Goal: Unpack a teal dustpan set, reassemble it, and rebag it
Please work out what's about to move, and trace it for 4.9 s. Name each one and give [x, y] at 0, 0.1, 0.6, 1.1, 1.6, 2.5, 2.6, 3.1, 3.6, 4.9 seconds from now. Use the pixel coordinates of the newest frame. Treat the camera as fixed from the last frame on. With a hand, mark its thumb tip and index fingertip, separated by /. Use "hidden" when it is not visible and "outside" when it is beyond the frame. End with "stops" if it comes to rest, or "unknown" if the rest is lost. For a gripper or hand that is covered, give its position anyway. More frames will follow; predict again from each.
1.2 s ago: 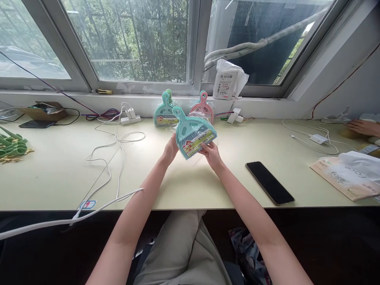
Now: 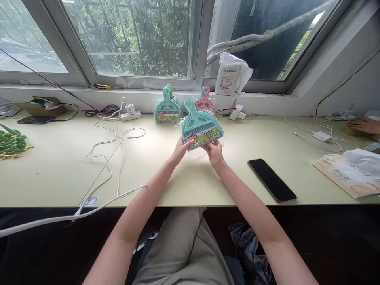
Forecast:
teal dustpan and brush set in clear bag: [201, 128] [201, 128] [202, 126] [199, 127] [202, 128] [200, 129] [200, 129] [200, 129] [192, 129] [189, 137]
left hand: [196, 139]/[193, 132] [194, 138]/[192, 132] [189, 134]/[192, 132] [169, 128]/[191, 129] [191, 134]/[194, 133] [193, 141]/[191, 135] [193, 141]/[190, 135] [192, 141]/[190, 135] [184, 139]/[182, 134] [180, 144]/[182, 142]

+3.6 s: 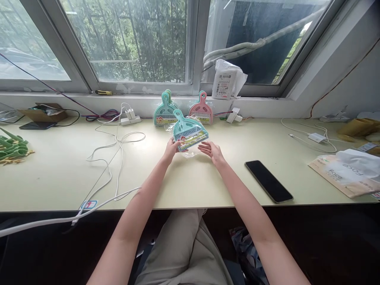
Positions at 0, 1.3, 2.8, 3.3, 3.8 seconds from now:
teal dustpan and brush set in clear bag: [189, 133] [187, 141] [192, 142] stops
left hand: [182, 142]/[180, 138] [179, 147]/[180, 145] [183, 150]/[183, 148] stops
right hand: [207, 142]/[203, 142] [207, 142]/[206, 143] [210, 140]/[208, 141] stops

